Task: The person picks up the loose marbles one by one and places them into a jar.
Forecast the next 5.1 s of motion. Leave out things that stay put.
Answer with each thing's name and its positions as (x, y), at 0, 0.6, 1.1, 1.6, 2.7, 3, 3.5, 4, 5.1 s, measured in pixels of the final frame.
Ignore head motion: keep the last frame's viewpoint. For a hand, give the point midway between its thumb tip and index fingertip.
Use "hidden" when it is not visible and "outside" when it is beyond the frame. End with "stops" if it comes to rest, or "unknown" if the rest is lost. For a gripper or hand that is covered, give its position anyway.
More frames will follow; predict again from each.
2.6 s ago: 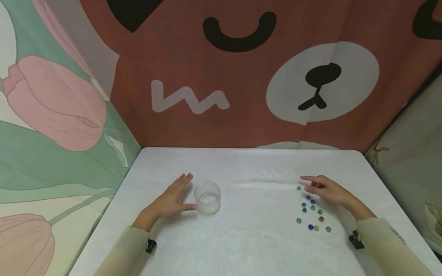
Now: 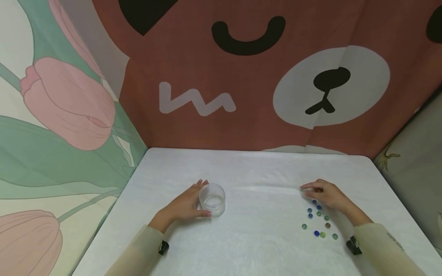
pale green glass marble: (304, 192) (294, 188) (283, 186) (272, 185) (244, 186) (235, 187) (225, 189) (219, 191) (217, 203)
right hand: (305, 191) (296, 188) (284, 186) (273, 185) (245, 186) (236, 188) (225, 189) (219, 192) (222, 186)

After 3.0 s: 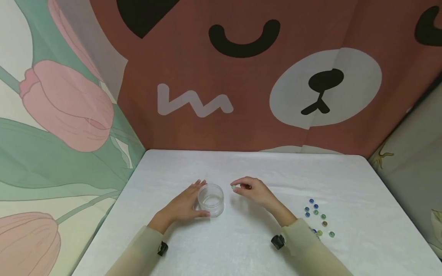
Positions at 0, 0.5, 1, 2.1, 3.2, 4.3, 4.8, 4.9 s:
pale green glass marble: (233, 187) (223, 189) (217, 191) (215, 203) stops
right hand: (234, 188) (223, 189) (217, 192) (220, 186) (270, 191) (325, 204) (337, 222) (337, 225)

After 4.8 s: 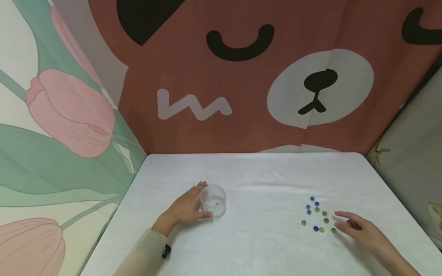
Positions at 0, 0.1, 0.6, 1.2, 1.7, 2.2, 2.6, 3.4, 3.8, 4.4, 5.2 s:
green glass marble: (334, 230) (334, 230) (334, 230) (334, 229) (333, 224) (324, 215) (312, 207) (292, 201) (284, 201) (274, 200) (259, 200)
right hand: (337, 218) (337, 221) (333, 229) (334, 229) (332, 223) (325, 214) (312, 206) (294, 201) (285, 200) (275, 200) (260, 200)

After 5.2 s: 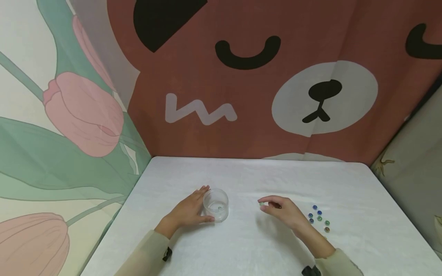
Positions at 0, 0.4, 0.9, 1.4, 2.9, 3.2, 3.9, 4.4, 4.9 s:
green glass marble: (262, 205) (250, 204) (240, 204) (230, 202) (220, 200) (209, 205) stops
right hand: (262, 206) (250, 206) (240, 206) (231, 204) (220, 201) (220, 199) (221, 198) (228, 197) (241, 199)

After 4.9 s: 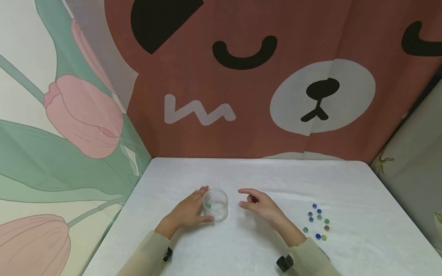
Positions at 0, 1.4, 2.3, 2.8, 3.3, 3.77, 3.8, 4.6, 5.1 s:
right hand: (241, 199) (290, 211) (322, 222) (327, 227) (327, 233) (324, 236) (324, 236) (322, 238) (322, 239)

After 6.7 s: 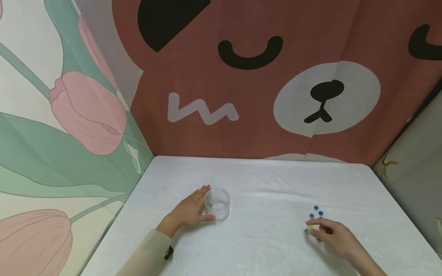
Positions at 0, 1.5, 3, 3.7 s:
yellow-green glass marble: (310, 227) (286, 219) (246, 208) (230, 200)
right hand: (309, 227) (286, 220) (246, 209) (229, 201)

